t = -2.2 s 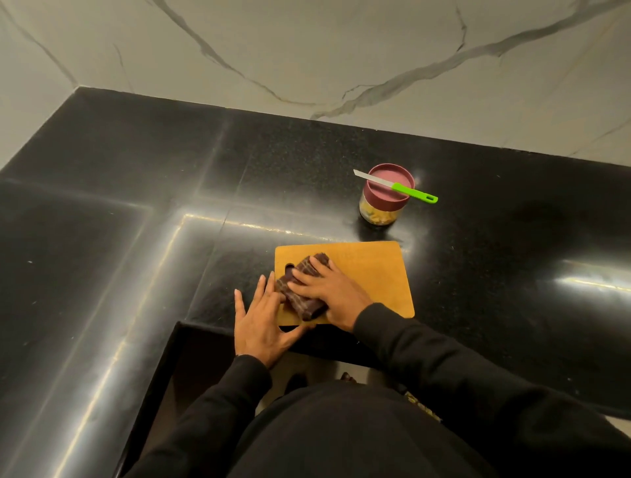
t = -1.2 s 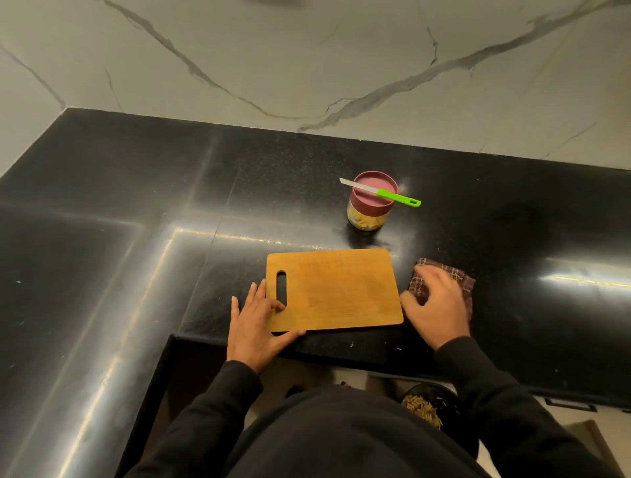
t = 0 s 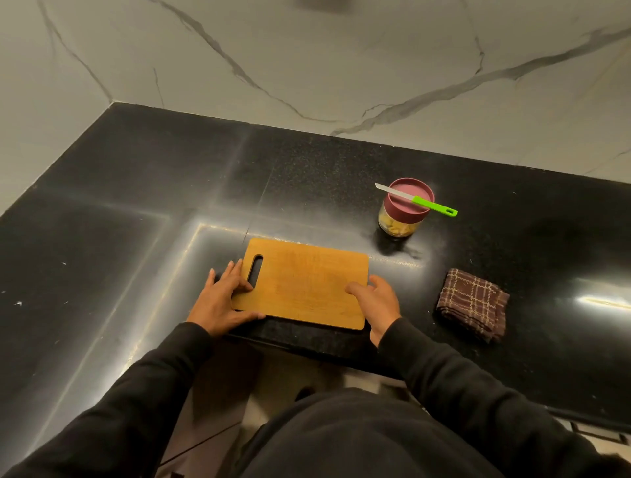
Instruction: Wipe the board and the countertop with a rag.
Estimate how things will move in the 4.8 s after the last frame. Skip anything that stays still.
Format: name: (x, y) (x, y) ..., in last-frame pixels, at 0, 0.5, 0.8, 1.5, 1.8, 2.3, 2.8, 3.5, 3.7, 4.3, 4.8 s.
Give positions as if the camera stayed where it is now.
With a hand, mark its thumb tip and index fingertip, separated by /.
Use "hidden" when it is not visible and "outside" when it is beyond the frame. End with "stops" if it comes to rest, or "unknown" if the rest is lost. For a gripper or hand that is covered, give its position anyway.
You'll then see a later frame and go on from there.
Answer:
brown plaid rag: (473, 304) (473, 304) (469, 296) (422, 283) (402, 309) (444, 333) (439, 354) (497, 339) (421, 322) (485, 289) (437, 336)
left hand: (263, 315)/(252, 291) (327, 307)/(318, 272) (394, 315)/(393, 272) (370, 263)/(389, 257) (381, 269)/(393, 261) (397, 289)/(401, 284) (399, 297)/(408, 293) (399, 301)/(401, 283) (393, 286)/(399, 263) (421, 289)/(424, 267) (418, 281)/(431, 264)
right hand: (346, 284)/(351, 278) (424, 296)/(459, 268) (426, 310)/(469, 274) (393, 300)/(411, 265) (376, 333)/(386, 295) (430, 349)/(438, 319) (427, 386)/(425, 346) (480, 355)/(488, 323) (404, 347)/(405, 308) (454, 301)/(470, 273) (415, 363)/(412, 334)

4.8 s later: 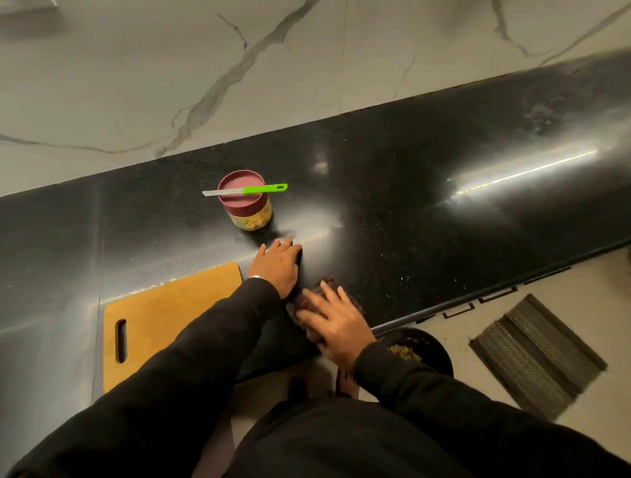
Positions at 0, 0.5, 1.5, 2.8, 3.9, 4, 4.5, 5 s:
brown plaid rag: (317, 306) (333, 288) (459, 299) (347, 258) (337, 249) (337, 249) (337, 248) (286, 238)
jar with maroon lid: (246, 201) (246, 201) (246, 201) (246, 201) (219, 191) (201, 193) (182, 203) (183, 204)
green-handled knife: (246, 190) (246, 190) (246, 190) (246, 190) (221, 185) (204, 186) (181, 195) (180, 195)
left hand: (291, 262)/(298, 239) (305, 265)/(310, 245) (394, 276)/(397, 254) (291, 254)/(285, 249) (248, 197)/(197, 189) (231, 198)/(178, 191) (214, 209)/(155, 213) (256, 216)/(244, 202)
right hand: (315, 338)/(300, 314) (324, 316)/(313, 281) (440, 302)/(464, 286) (341, 274)/(342, 251) (329, 280)/(322, 246) (328, 280)/(321, 244) (329, 281)/(321, 245) (274, 275)/(266, 247)

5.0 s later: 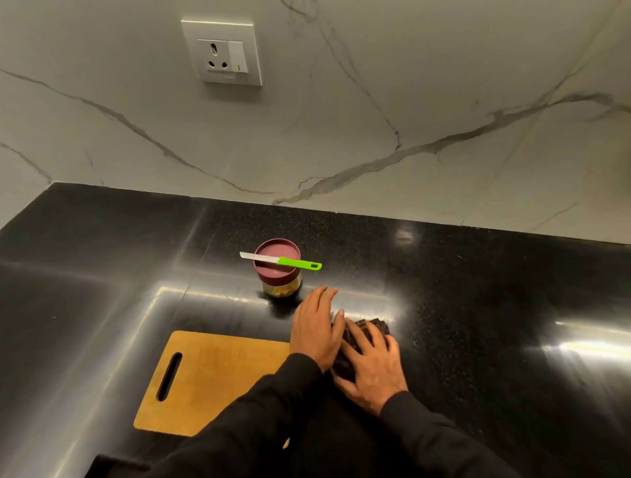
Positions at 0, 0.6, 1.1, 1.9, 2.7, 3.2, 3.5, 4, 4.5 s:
brown plaid rag: (360, 343) (346, 272) (332, 240) (405, 227) (442, 304) (393, 255) (453, 279) (547, 385) (456, 346)
left hand: (341, 310)/(334, 289) (338, 297)/(331, 275) (342, 282)/(332, 255) (375, 278)/(366, 256) (385, 272)/(382, 258) (376, 257)/(370, 241) (435, 274)/(439, 254) (516, 359)/(524, 334) (422, 315)/(420, 290)
right hand: (333, 380)/(336, 341) (331, 290)/(329, 266) (321, 259)/(317, 235) (392, 238)/(398, 217) (434, 317)/(441, 289) (369, 266)/(376, 245) (428, 277)/(440, 259) (514, 378)/(543, 364) (430, 354)/(446, 326)

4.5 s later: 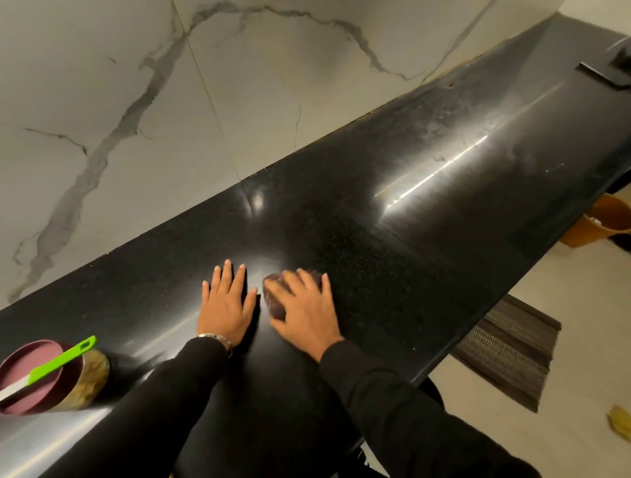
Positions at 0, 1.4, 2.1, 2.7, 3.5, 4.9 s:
brown plaid rag: (289, 293) (445, 335) (427, 319) (294, 358) (242, 282) (214, 215)
left hand: (252, 288)/(240, 267) (345, 365)/(331, 325) (298, 366)/(289, 330) (265, 309)/(289, 314) (225, 292)/(212, 291) (201, 234)/(199, 225)
right hand: (273, 317)/(271, 283) (422, 351)/(436, 317) (410, 339)/(417, 307) (292, 323)/(283, 329) (260, 269)/(256, 259) (226, 206)/(233, 195)

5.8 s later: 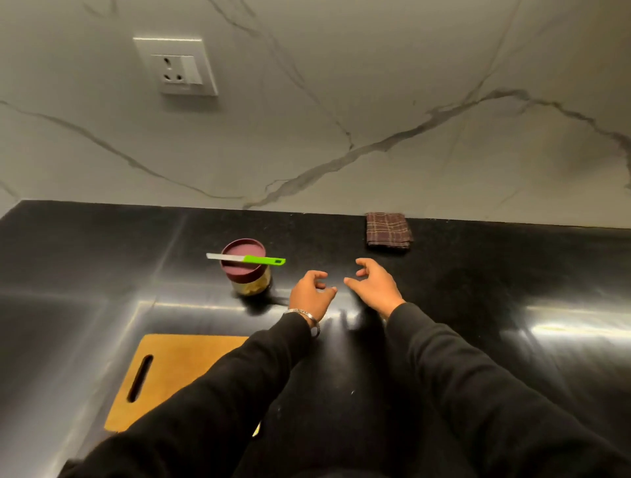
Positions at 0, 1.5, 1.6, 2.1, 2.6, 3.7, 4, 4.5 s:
wooden cutting board: (182, 377) (182, 377) (182, 377) (182, 377) (182, 377) (182, 377) (182, 377) (172, 412)
jar with maroon lid: (246, 267) (273, 254) (285, 250) (340, 231) (348, 217) stops
green-handled knife: (246, 259) (275, 249) (288, 245) (344, 225) (351, 209) stops
left hand: (336, 288)/(327, 278) (279, 280)/(260, 254) (290, 276)/(272, 250) (343, 254)/(324, 232) (351, 238)/(333, 223) (255, 294)/(239, 281) (205, 328)/(187, 317) (174, 367)/(141, 366)
right hand: (345, 280)/(357, 261) (278, 278)/(288, 268) (290, 275)/(300, 264) (340, 254)/(350, 244) (353, 238)/(357, 226) (280, 317)/(290, 296) (255, 350)/(268, 321) (238, 372)/(256, 345)

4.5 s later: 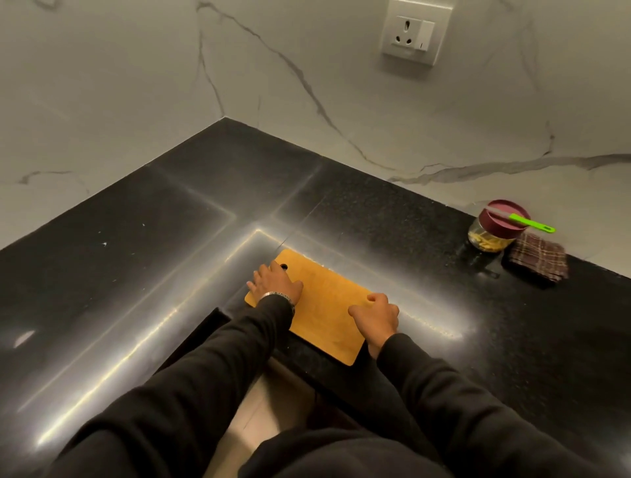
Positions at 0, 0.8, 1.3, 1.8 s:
wooden cutting board: (315, 306) (418, 294) (471, 285) (474, 284)
left hand: (299, 281)/(275, 269) (396, 267)/(374, 255) (446, 262)/(421, 249) (445, 263)/(422, 250)
right hand: (352, 310)/(369, 297) (454, 290)/(464, 284) (506, 282)/(516, 276) (508, 276)/(519, 271)

